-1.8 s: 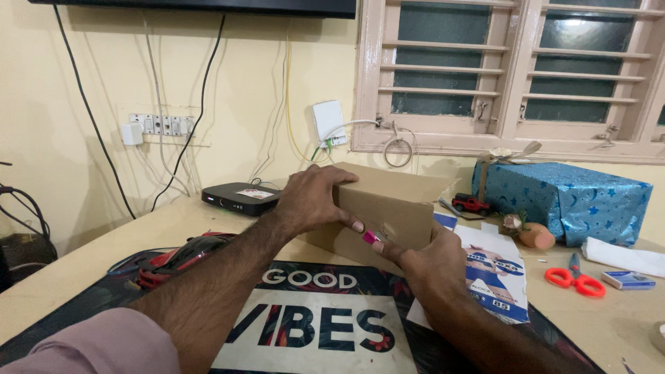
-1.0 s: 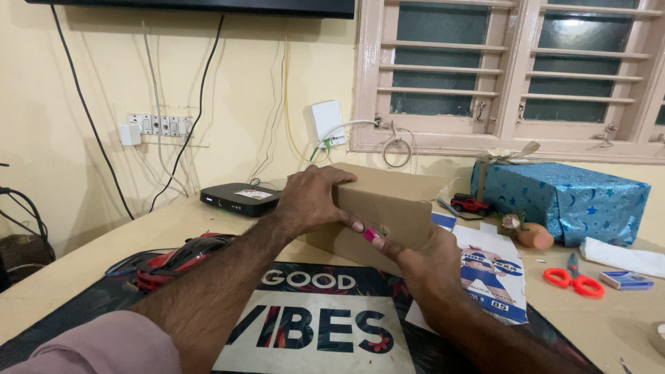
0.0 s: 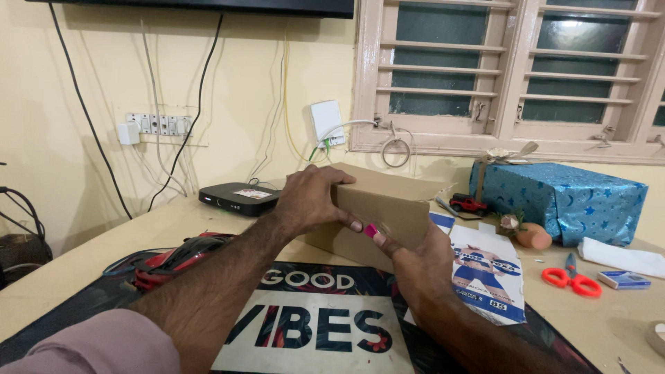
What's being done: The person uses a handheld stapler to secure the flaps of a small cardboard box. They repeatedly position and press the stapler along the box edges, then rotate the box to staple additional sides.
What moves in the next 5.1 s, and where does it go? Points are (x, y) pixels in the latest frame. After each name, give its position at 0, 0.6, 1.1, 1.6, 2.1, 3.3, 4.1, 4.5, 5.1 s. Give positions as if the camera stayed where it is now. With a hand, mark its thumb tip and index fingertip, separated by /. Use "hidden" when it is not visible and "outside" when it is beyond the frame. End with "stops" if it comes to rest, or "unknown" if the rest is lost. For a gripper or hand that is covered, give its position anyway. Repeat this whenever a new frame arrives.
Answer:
pink and silver stapler: (374, 234) (373, 242) (391, 254) (388, 248) (385, 256) (356, 319) stops
left hand: (358, 234)/(349, 184) (358, 236)/(349, 183) (358, 237)/(347, 183) (358, 237)/(347, 183) (358, 237)/(350, 181) (399, 237)/(394, 180) (367, 222)/(375, 192) (370, 224)/(375, 195) (434, 249)/(415, 199)
right hand: (375, 237)/(397, 223) (375, 246)/(397, 222) (395, 259)/(417, 228) (393, 255)/(402, 234) (390, 263)/(405, 239) (477, 284)/(486, 266) (442, 330)/(430, 314) (461, 238)/(468, 227) (451, 180)/(451, 169)

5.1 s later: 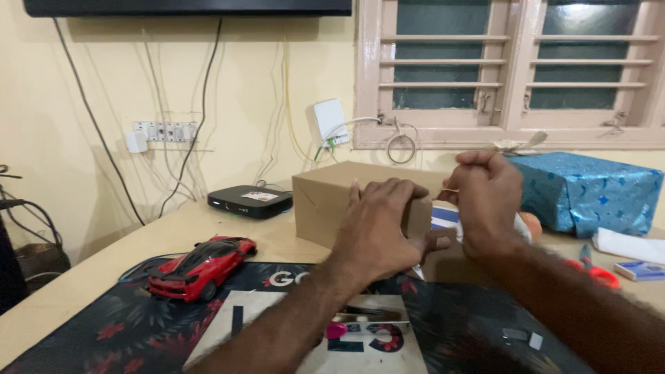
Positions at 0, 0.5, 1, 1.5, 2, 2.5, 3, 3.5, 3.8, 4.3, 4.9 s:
brown cardboard box: (372, 211) (371, 214) (370, 215) (370, 217) (368, 217) (369, 216) (368, 215) (370, 216) (371, 220) (392, 228) (396, 226)
left hand: (441, 250)/(419, 200) (432, 244)/(414, 201) (389, 231)/(414, 202) (375, 235)/(404, 194) (370, 231)/(400, 194) (368, 230)/(401, 193) (411, 232)/(403, 191) (412, 230)/(402, 195) (376, 235)/(378, 200) (330, 231)/(357, 190) (333, 256)/(324, 188)
right hand: (456, 179)/(456, 168) (493, 246)/(521, 264) (458, 225)/(470, 205) (471, 214)/(462, 209) (432, 237)/(434, 231) (427, 236)/(444, 194) (413, 238)/(419, 207) (454, 209)/(453, 187) (444, 204)/(440, 178) (450, 219)/(451, 219) (444, 213)/(446, 198)

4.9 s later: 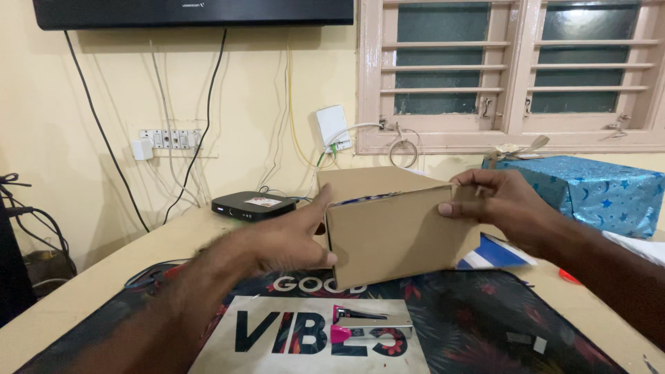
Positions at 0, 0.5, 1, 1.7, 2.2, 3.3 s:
brown cardboard box: (397, 224) (379, 217) stops
pink and silver stapler: (370, 324) (370, 324) (370, 324) (370, 324) (364, 329) (443, 246)
left hand: (334, 255)/(324, 187) (370, 251)/(373, 198) (389, 247)/(422, 200) (404, 244)/(428, 210) (402, 243)/(431, 207) (407, 242)/(442, 201)
right hand: (445, 210)/(446, 196) (442, 192)/(447, 174) (453, 198)/(448, 171) (470, 216)/(470, 200) (372, 346)/(366, 322) (455, 246)/(455, 252)

